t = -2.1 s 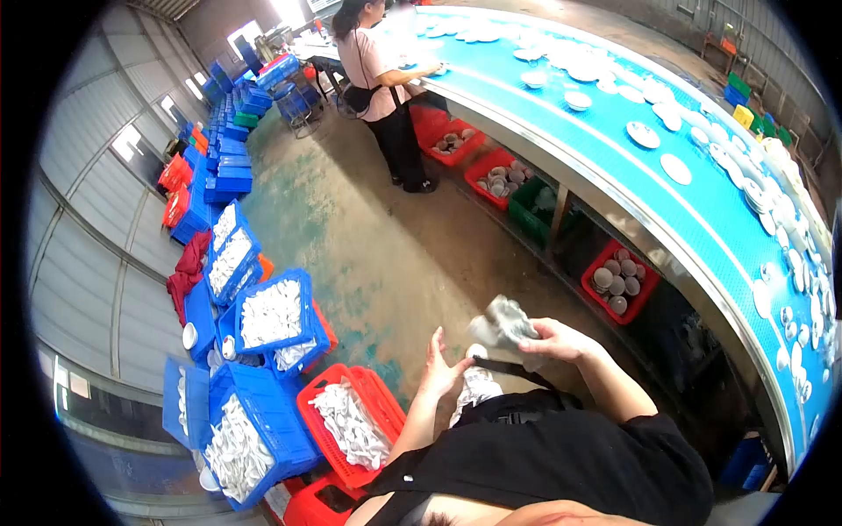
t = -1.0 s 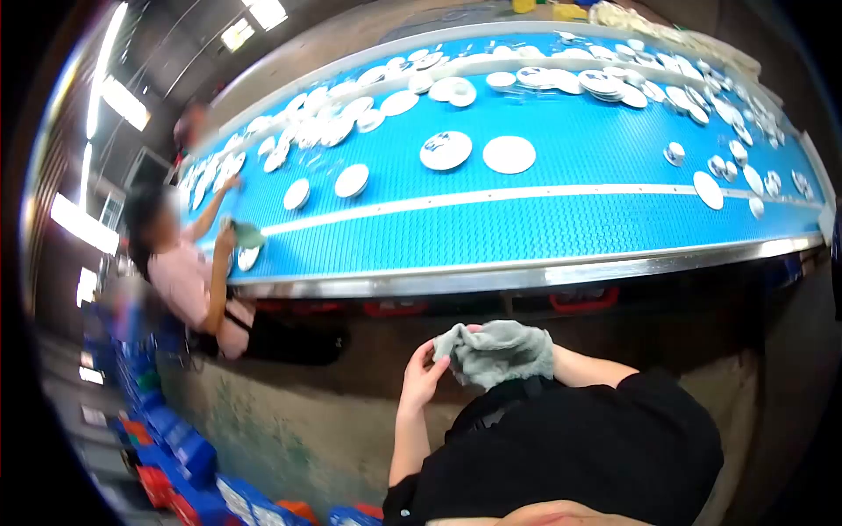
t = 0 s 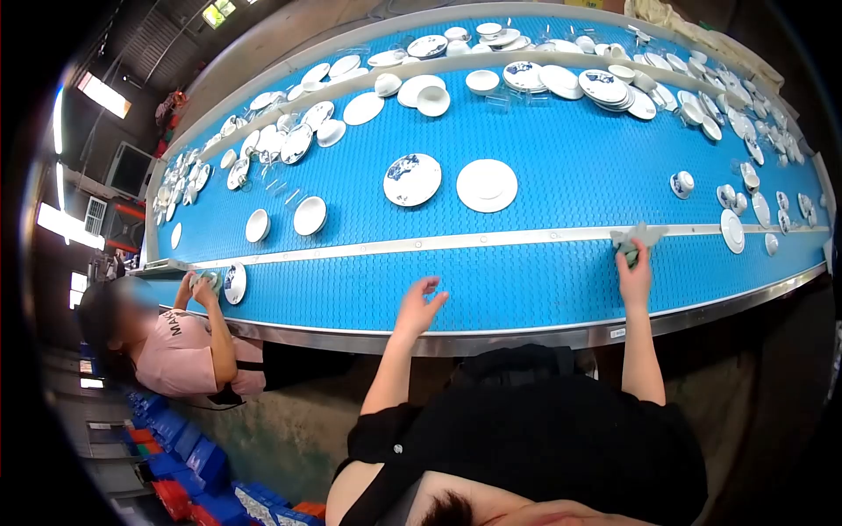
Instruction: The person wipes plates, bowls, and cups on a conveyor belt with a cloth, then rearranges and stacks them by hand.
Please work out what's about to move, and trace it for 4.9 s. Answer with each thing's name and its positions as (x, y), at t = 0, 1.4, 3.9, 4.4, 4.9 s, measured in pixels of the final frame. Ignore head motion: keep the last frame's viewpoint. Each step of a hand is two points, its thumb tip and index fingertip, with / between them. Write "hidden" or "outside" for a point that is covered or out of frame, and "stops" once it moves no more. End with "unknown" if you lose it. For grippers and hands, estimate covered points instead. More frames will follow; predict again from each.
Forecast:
gray-green cloth: (635, 241) (685, 247) hidden hidden (774, 230)
blue floral plate: (487, 185) (586, 291) (669, 250) stops
left hand: (445, 294)/(436, 280) (621, 289)/(604, 258) unknown
right hand: (619, 255)/(631, 243) (664, 275)/(665, 255) unknown

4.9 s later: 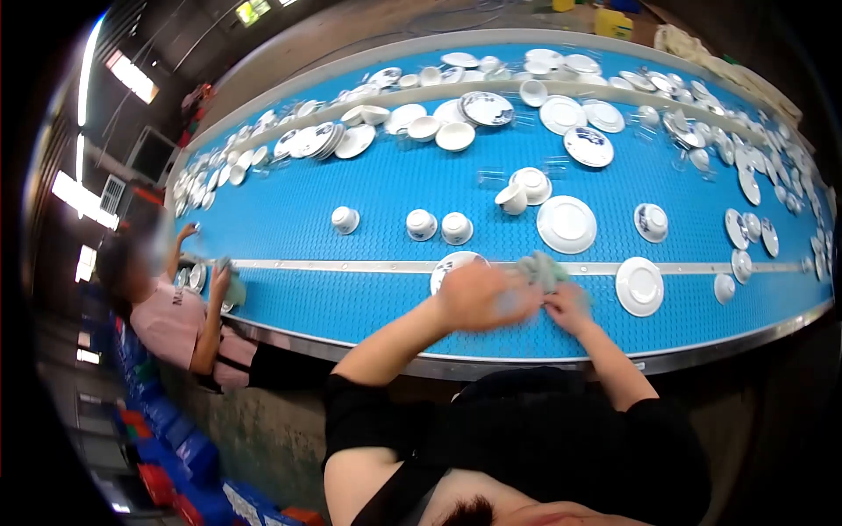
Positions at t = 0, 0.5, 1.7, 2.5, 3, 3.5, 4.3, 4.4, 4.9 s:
gray-green cloth: (543, 275) (618, 241) (651, 249) (678, 252) (708, 264) (728, 269) (778, 255) (778, 239) (752, 181)
white bowl: (455, 135) (455, 135) (455, 135) (455, 135) (692, 311) (704, 309) (757, 310) stops
clear glass: (554, 167) (554, 167) (558, 163) (679, 309) (697, 313) (707, 308) (758, 310) stops
left hand: (518, 313)/(525, 295) (464, 177)/(444, 156) (563, 177)/(552, 153) (676, 324)/(676, 299) (690, 335)/(676, 318) (708, 334)/(699, 317) (760, 317)/(753, 313) (763, 314)/(755, 309) (767, 313)/(759, 310)
right hand: (548, 306)/(544, 299) (616, 274)/(617, 261) (662, 276)/(661, 268) (687, 277)/(686, 271) (710, 287)/(711, 284) (729, 293)/(728, 292) (784, 243)/(783, 245) (785, 223)/(783, 224) (757, 163)/(752, 167)

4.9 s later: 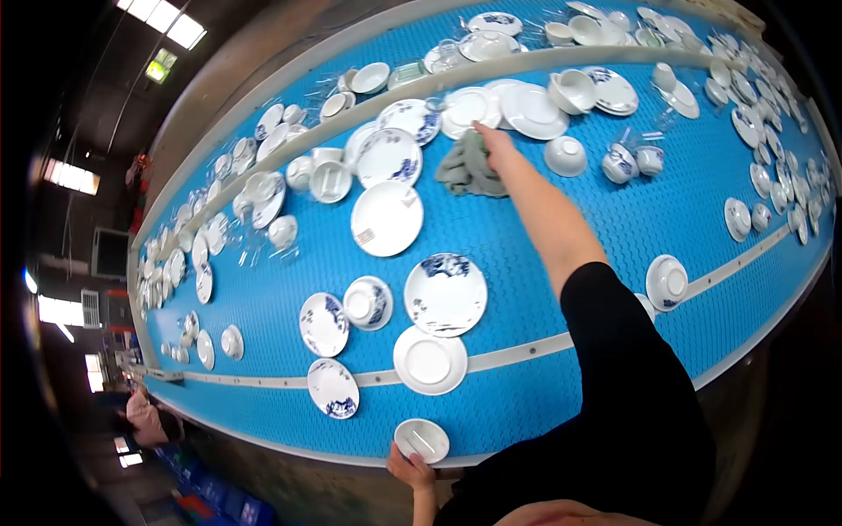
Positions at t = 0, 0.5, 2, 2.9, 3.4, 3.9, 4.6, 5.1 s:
gray-green cloth: (470, 167) (558, 207) (683, 327) (724, 312) (725, 289) (679, 161) (651, 134) (743, 174)
white bowl: (421, 441) (460, 440) (582, 367) (600, 372) (522, 429) (515, 422) (557, 424) (557, 424)
clear glass: (421, 443) (456, 443) (573, 361) (596, 369) (521, 428) (515, 421) (562, 425) (562, 425)
white plate with small logo: (471, 112) (522, 183) (639, 374) (648, 364) (553, 415) (524, 402) (564, 404) (564, 404)
plain white deep plate: hidden hidden hidden hidden hidden hidden (591, 92) (687, 165)
small white cup: hidden hidden hidden (577, 90) (577, 90) (577, 90) (577, 90) (557, 90)
left hand: (414, 454)/(394, 445) (464, 451)/(442, 444) (627, 399)/(607, 391) (665, 403)/(653, 391) (588, 459)/(571, 448) (565, 436)/(539, 435) (594, 232)/(570, 229) (550, 101)/(528, 104)
right hand: (474, 123)/(471, 134) (554, 188)/(551, 181) (702, 318)/(701, 313) (737, 305)/(735, 301) (729, 246)/(727, 244) (666, 114)/(660, 124) (651, 91)/(651, 93) (744, 142)/(732, 137)

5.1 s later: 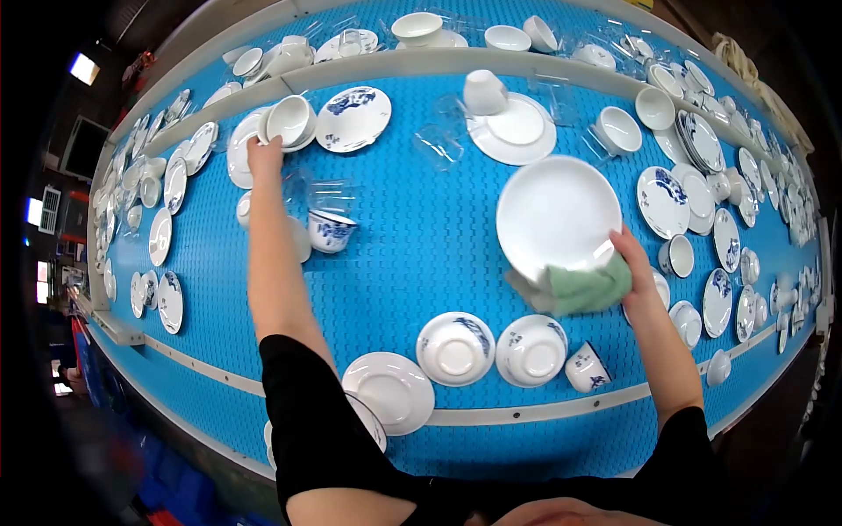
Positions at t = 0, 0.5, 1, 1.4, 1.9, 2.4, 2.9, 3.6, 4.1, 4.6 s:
gray-green cloth: (579, 287) (623, 442) (673, 297) (617, 220) (646, 249) (677, 377) (677, 475) (717, 437) (731, 426) (738, 419)
plain white deep plate: (559, 220) (514, 414) (645, 414) stops
white bowl: (287, 128) (320, 215) (511, 421) (549, 459) (567, 452) (640, 415) stops
small white cup: (289, 118) (362, 220) stops
clear glass: (589, 145) (589, 145) (589, 145) (593, 168) (596, 198) (596, 204) (601, 431) (645, 417) stops
blue-patterned teacup: (297, 241) (297, 241) (297, 241) (297, 241) (297, 241) (297, 241) (297, 241) (297, 241) (297, 241) (304, 403)
left hand: (281, 133)/(265, 135) (277, 221)/(279, 212) (501, 463)/(503, 439) (564, 474)/(553, 465) (622, 463)/(608, 464) (630, 492)/(605, 488) (643, 501)/(629, 502) (683, 492)/(675, 497) outside (353, 465)/(309, 465)
right hand: (609, 233)/(596, 214) (600, 431)/(598, 416) (662, 236)/(660, 211) (596, 163)/(594, 146) (648, 234)/(641, 195) (639, 259)/(634, 219) (669, 478)/(657, 485) (720, 447)/(720, 439) (740, 432)/(739, 425) (752, 414)/(748, 417)

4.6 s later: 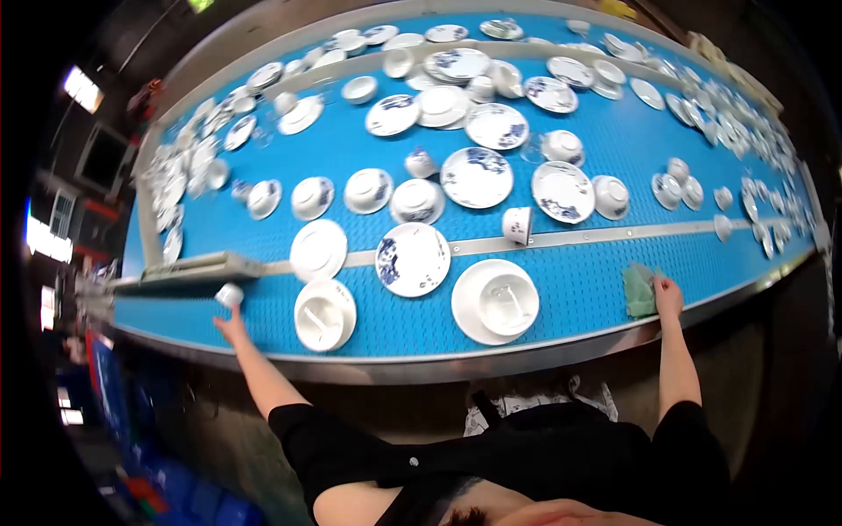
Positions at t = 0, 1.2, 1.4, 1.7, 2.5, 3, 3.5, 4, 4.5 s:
gray-green cloth: (639, 291) (688, 279) (694, 278) (701, 277) (726, 267) (731, 266) (758, 247) (760, 228) (744, 187)
blue floral plate: (412, 259) (476, 235) (471, 210) (459, 208) stops
blue-patterned teacup: (229, 296) (500, 204) (511, 180) hidden hidden hidden hidden hidden hidden
white bowl: (608, 72) (608, 72) (608, 72) (608, 72) (622, 109) (706, 228) (716, 266) (691, 286) (691, 286)
white plate with foot ring: (318, 250) (318, 250) (318, 250) (318, 250) (318, 250) (318, 250) (318, 250) (318, 250) (667, 227)
left hand: (234, 301)/(215, 313) (508, 245)/(476, 196) (518, 196)/(482, 164) (579, 132)/(570, 108) (637, 121)/(630, 116) (732, 209)/(738, 204) (755, 247)/(746, 245) (733, 249)/(720, 247) (672, 218)/(658, 223)
right hand: (656, 277)/(659, 287) (707, 266)/(707, 275) (711, 265)/(711, 274) (716, 265)/(717, 275) (734, 262)/(736, 268) (741, 271)/(740, 261) (761, 258)/(760, 252) (764, 217)/(757, 217) (743, 173)/(739, 173)

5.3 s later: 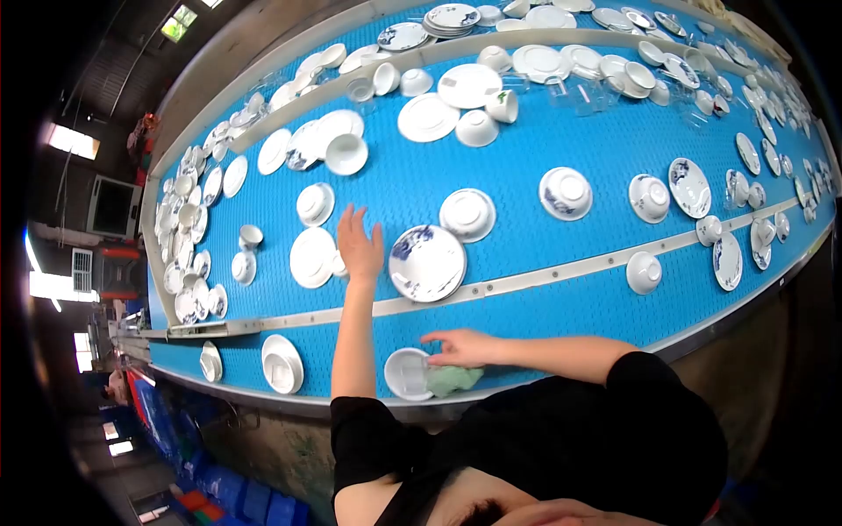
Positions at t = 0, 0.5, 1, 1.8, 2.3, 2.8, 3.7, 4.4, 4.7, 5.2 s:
gray-green cloth: (454, 379) (625, 258) (660, 257) (692, 251) (693, 253) (617, 321) (758, 286) (784, 267) (786, 248) (788, 233)
white bowl: (410, 373) (410, 373) (410, 373) (410, 373) (410, 373) (464, 323) (550, 329) (568, 333) stops
clear glass: (413, 375) (461, 374) (509, 372) (509, 372) (509, 372) (518, 358) hidden (567, 334) stops
plain white plate: (428, 117) (432, 119) (572, 239) (668, 325) (665, 331) (609, 340) (556, 330) stops
blue-patterned bowl: (564, 193) (564, 193) (564, 193) (564, 193) (564, 193) (564, 193) (564, 193) (714, 218) (720, 197) (765, 181)
blue-patterned teacup: hidden (755, 197) (755, 197) (755, 197) (755, 197) (755, 197) (755, 197) (755, 197) (745, 194) (759, 173)
left hand: (375, 224)/(356, 207) (450, 138)/(430, 121) (585, 279)/(571, 260) (670, 320)/(653, 307) (667, 363)/(659, 359) (518, 385)/(498, 382) (668, 296)/(654, 279) (753, 241)/(740, 209) (740, 210)/(730, 191) (774, 221)/(762, 206)
right hand: (434, 362)/(432, 351) (648, 257)/(647, 255) (674, 251)/(671, 250) (702, 246)/(697, 245) (708, 239)/(701, 240) (629, 341)/(623, 316) (762, 283)/(765, 284) (789, 249)/(786, 253) (787, 224)/(784, 221) (785, 211)/(780, 212)

